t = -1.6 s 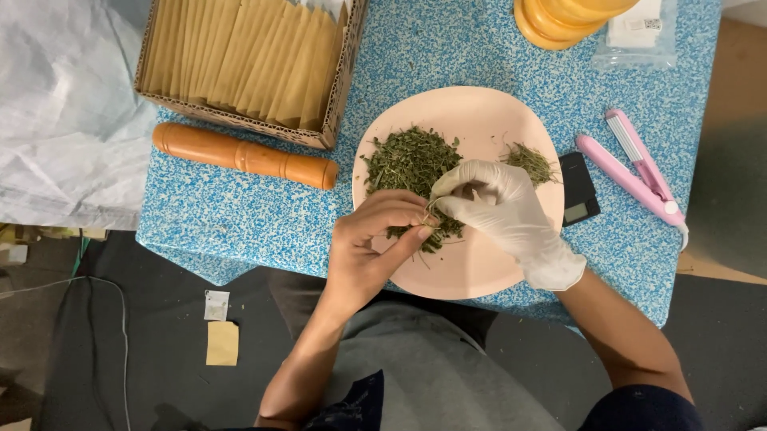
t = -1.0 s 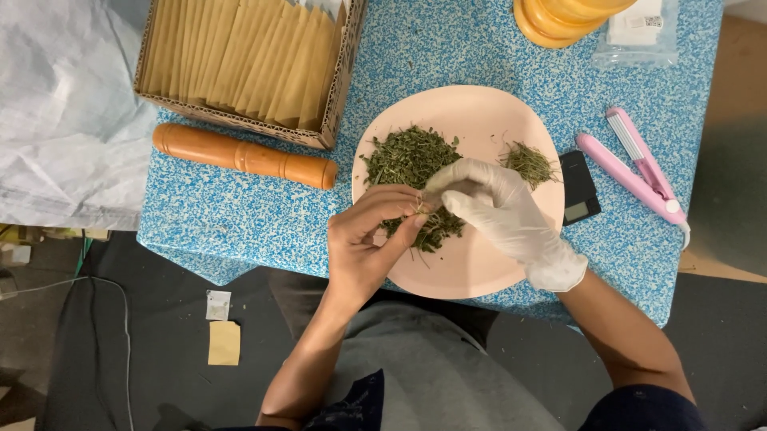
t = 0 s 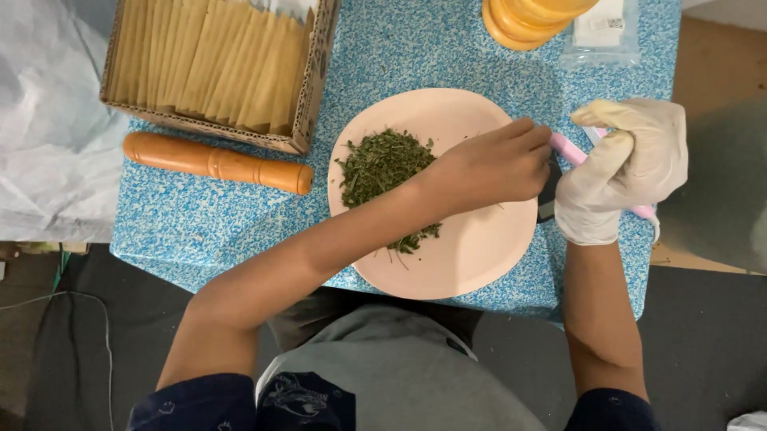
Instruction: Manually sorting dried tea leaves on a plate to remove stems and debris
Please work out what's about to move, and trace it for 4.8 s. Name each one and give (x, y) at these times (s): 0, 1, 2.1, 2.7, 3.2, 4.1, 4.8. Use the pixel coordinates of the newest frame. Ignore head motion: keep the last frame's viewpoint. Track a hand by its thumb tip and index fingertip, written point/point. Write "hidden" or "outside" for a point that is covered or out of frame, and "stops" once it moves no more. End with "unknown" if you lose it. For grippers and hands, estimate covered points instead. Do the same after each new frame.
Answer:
left hand: (533, 145)/(511, 175) (506, 152)/(507, 169) (455, 140)/(477, 152) (367, 192)/(387, 188) (365, 213)/(377, 210) (398, 197)/(400, 181) (382, 193)/(391, 183)
right hand: (629, 127)/(591, 119) (619, 125)/(582, 123) (513, 161)/(508, 165) (415, 188)/(420, 177) (415, 188)/(419, 189) (406, 186)/(404, 185) (410, 184)/(406, 173)

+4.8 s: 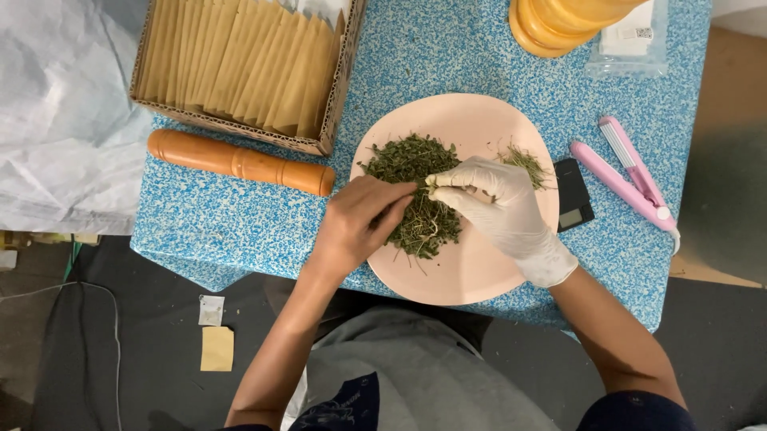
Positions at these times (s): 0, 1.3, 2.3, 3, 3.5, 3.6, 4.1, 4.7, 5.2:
thin dried tea stem: (424, 188) (423, 210) (410, 190) (414, 199) (425, 212) (426, 211) (414, 207) stops
left hand: (407, 198)/(418, 189) (411, 210)/(420, 213) (386, 189)/(395, 186) (400, 196)/(407, 194) (415, 208)/(421, 207) (416, 209)/(421, 207) (410, 205)/(416, 202) (405, 203)/(413, 197) (406, 206)/(413, 204)
right hand: (435, 190)/(432, 179) (426, 211)/(416, 153) (435, 189)/(431, 179) (440, 189)/(429, 162) (432, 196)/(427, 186) (432, 199)/(426, 189) (421, 205)/(417, 199) (431, 200)/(419, 204) (414, 205)/(413, 205)

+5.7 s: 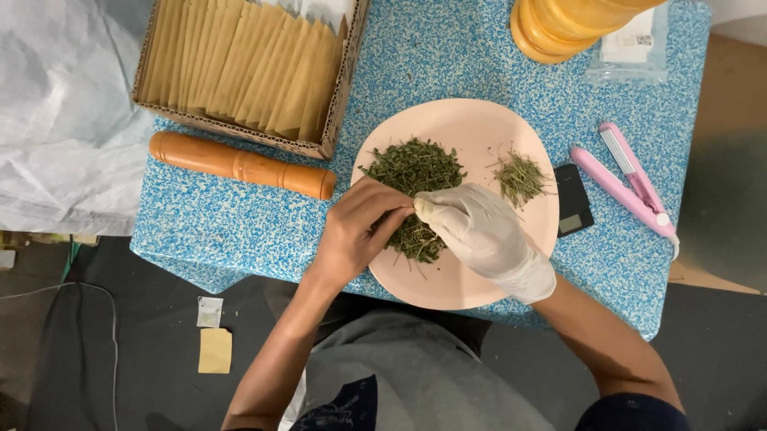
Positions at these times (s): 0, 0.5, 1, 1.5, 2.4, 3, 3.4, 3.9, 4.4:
thin dried tea stem: (415, 205) (418, 198) (418, 203) (426, 208) (435, 210) (430, 207) (428, 203) (436, 198) (447, 185)
left hand: (409, 207)/(418, 203) (405, 201)/(412, 196) (406, 206)/(410, 203) (418, 206)/(422, 202) (429, 210)/(438, 200) (423, 206)/(429, 199) (419, 203)/(428, 202) (430, 196)/(434, 202) (439, 177)/(440, 187)
right hand: (429, 205)/(424, 207) (440, 198)/(435, 201) (430, 202)/(433, 196) (438, 216)/(435, 204) (437, 215)/(436, 203) (434, 217)/(434, 203) (439, 214)/(435, 203) (438, 206)/(438, 193) (444, 196)/(446, 185)

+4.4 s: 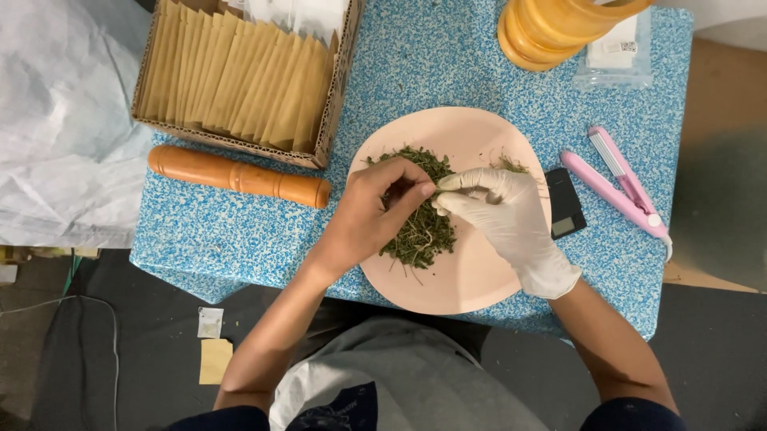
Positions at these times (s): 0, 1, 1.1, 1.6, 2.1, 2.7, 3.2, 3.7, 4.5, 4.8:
thin dried tea stem: (437, 190) (517, 170) (525, 173) hidden hidden hidden hidden hidden hidden hidden
left hand: (428, 182)/(430, 192) (413, 192)/(410, 195) (412, 192)/(404, 196) (414, 190)/(406, 194) (412, 189)/(405, 193) (418, 191)/(409, 191) (419, 193)/(409, 192) (421, 202)/(405, 212) (377, 213)/(399, 209) (378, 212)/(397, 212)
right hand: (435, 201)/(437, 190) (528, 174)/(527, 166) (536, 175)/(534, 170) (537, 172)/(527, 167) (532, 171)/(529, 166) (540, 164)/(530, 165) (543, 160)/(532, 159) (436, 205)/(429, 202) (408, 258)/(419, 219) (405, 235)/(421, 225)

